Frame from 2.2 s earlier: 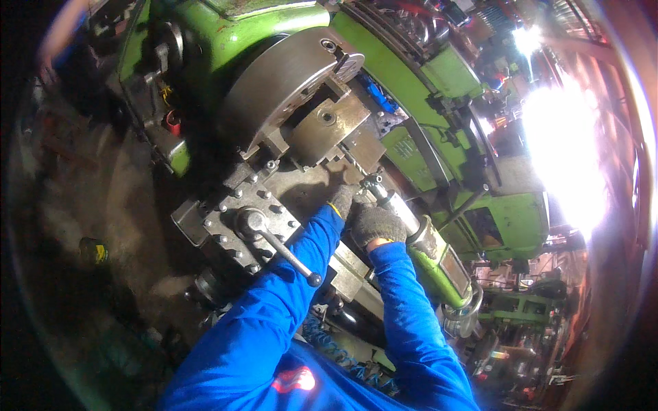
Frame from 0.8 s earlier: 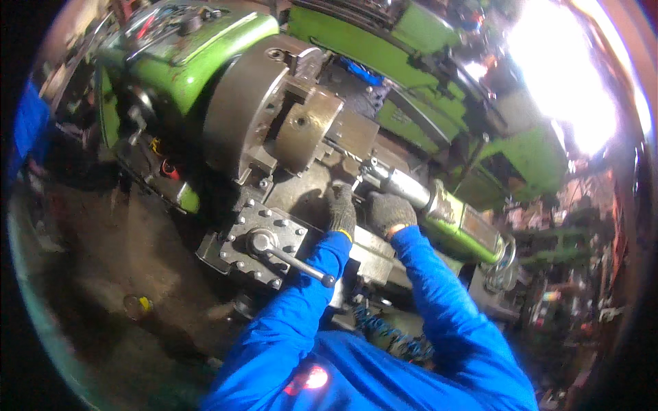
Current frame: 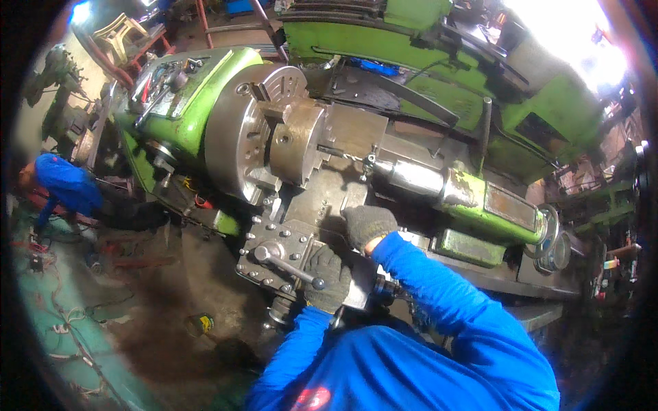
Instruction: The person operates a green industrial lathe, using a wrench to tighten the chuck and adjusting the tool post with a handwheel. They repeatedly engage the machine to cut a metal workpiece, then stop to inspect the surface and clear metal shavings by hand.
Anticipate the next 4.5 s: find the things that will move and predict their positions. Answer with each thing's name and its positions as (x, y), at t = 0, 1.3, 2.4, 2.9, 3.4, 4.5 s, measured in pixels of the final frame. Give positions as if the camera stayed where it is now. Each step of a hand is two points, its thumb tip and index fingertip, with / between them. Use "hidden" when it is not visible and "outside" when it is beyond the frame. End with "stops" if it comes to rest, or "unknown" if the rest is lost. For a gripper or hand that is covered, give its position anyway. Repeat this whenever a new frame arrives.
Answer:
L-shaped steel hex key: (344, 209) (379, 150) (393, 142) (388, 134) (387, 131) (393, 126)
right hand: (353, 222)/(351, 217) (382, 150)/(376, 150) (397, 149)/(394, 151) (391, 136)/(392, 141) (385, 139)/(391, 137) (400, 132)/(401, 127)

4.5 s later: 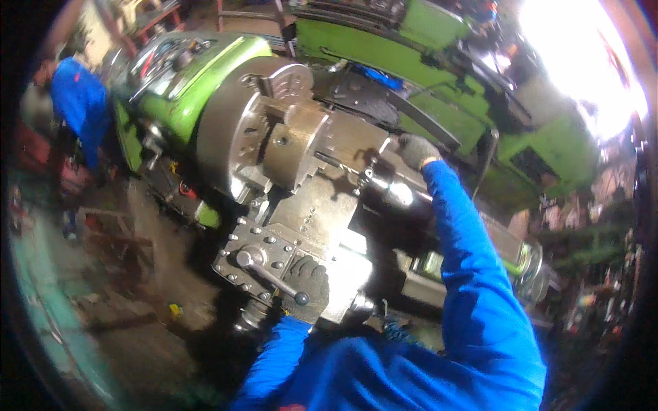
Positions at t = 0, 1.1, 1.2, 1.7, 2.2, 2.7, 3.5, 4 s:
L-shaped steel hex key: (393, 141) (363, 230) (362, 229) (369, 227) (365, 228) (364, 225) (350, 201) (351, 199)
left hand: (327, 278)/(323, 273) (345, 210)/(348, 210) (347, 203)/(349, 204) (352, 201)/(353, 201) (352, 200)/(349, 199) (353, 202)/(354, 200) (352, 197)/(348, 208) (345, 183)/(355, 189)
right hand: (399, 149)/(400, 144) (380, 250)/(375, 226) (381, 244)/(376, 225) (388, 238)/(386, 229) (369, 233)/(370, 228) (376, 230)/(377, 225) (360, 219)/(363, 210) (362, 219)/(364, 212)

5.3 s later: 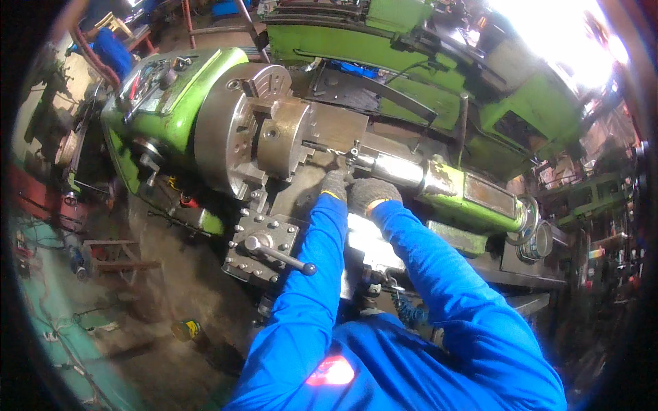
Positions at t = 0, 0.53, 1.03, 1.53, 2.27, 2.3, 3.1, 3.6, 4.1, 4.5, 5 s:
L-shaped steel hex key: (350, 177) (356, 184) (346, 187) (342, 185) (368, 133) (368, 133) (360, 147) (360, 145) (362, 143) (362, 144) hidden
left hand: (338, 166)/(344, 166) (355, 173)/(355, 176) (346, 199)/(342, 192) (334, 248)/(323, 236) (335, 248)/(328, 244) stops
right hand: (348, 191)/(351, 187) (354, 199)/(357, 194) (351, 202)/(353, 194) (343, 202)/(344, 202) (371, 137)/(365, 136) (370, 138)/(364, 138) (360, 144)/(359, 146) (359, 138)/(361, 145) (364, 138)/(362, 144) stops

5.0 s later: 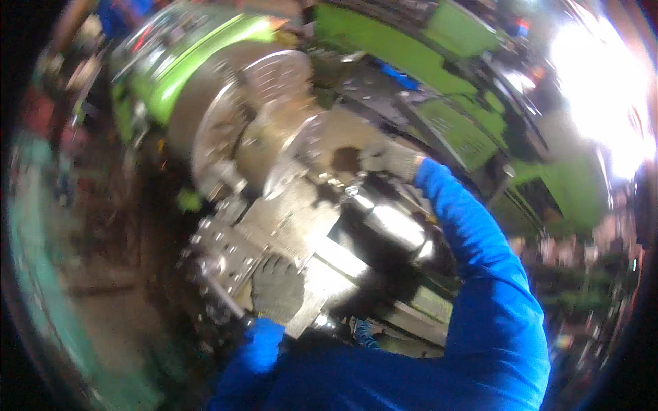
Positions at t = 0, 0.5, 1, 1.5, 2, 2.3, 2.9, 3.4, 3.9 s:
left hand: (297, 277)/(290, 272) (315, 268)/(307, 260) (317, 276)/(313, 268) (326, 299)/(325, 289) (325, 298)/(319, 296) (324, 297)/(320, 294) (325, 297)/(323, 295) (325, 299)/(322, 296) (339, 264)/(338, 254)
right hand: (363, 166)/(361, 168) (362, 206)/(359, 191) (326, 281)/(326, 262) (379, 235)/(375, 222) (363, 162)/(358, 164) (360, 163)/(351, 163) (353, 164)/(349, 166) (354, 160)/(349, 161) (355, 167)/(346, 167)

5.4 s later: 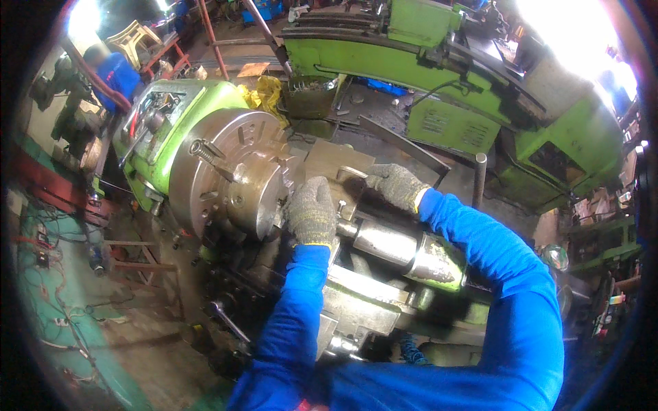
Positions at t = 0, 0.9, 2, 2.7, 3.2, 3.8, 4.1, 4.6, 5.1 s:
L-shaped steel hex key: (356, 173) (358, 188) (362, 185) (361, 190) (360, 188) (362, 188) (383, 188) (391, 192) (393, 196)
left hand: (325, 189)/(324, 179) (347, 206)/(338, 197) (349, 206)/(342, 196) (347, 206)/(339, 193) (349, 205)/(339, 192) (351, 203)/(339, 187) (364, 185)/(365, 171) (372, 200)/(368, 191) (385, 192)/(379, 190)
right hand: (369, 182)/(363, 179) (369, 194)/(369, 200) (373, 192)/(369, 193) (373, 199)/(369, 202) (374, 196)/(370, 196) (376, 196)/(374, 194) (393, 196)/(384, 194) (397, 199)/(397, 201) (399, 209)/(393, 205)

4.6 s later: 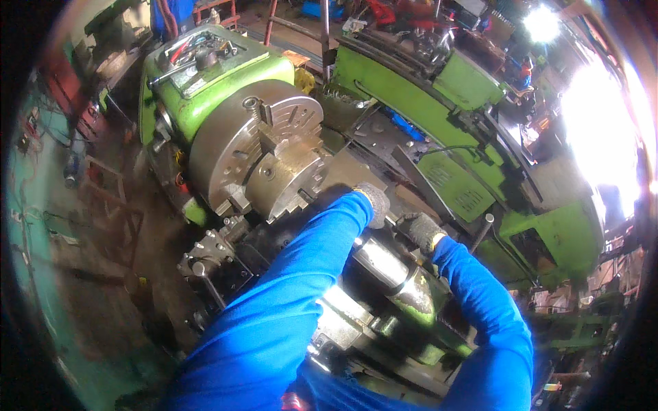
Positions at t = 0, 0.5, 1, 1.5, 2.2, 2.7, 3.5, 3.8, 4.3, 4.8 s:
L-shaped steel hex key: (394, 220) (395, 224) (397, 222) (398, 221) (391, 206) (408, 185) (358, 346) (331, 333) (348, 284) (345, 275)
left hand: (377, 221)/(373, 211) (390, 217)/(383, 214) (388, 220)/(386, 217) (387, 219)/(385, 216) (375, 210)/(371, 190) (241, 330)/(237, 297) (272, 370)/(270, 358) (325, 328)/(323, 310) (343, 251)/(344, 253) (346, 241)/(344, 244)
right hand: (397, 228)/(395, 230) (397, 237)/(390, 231) (403, 237)/(396, 231) (405, 234)/(397, 230) (392, 215)/(391, 215) (407, 198)/(408, 201) (357, 370)/(362, 359) (337, 353)/(340, 335) (347, 305)/(355, 295) (342, 288)/(348, 282)

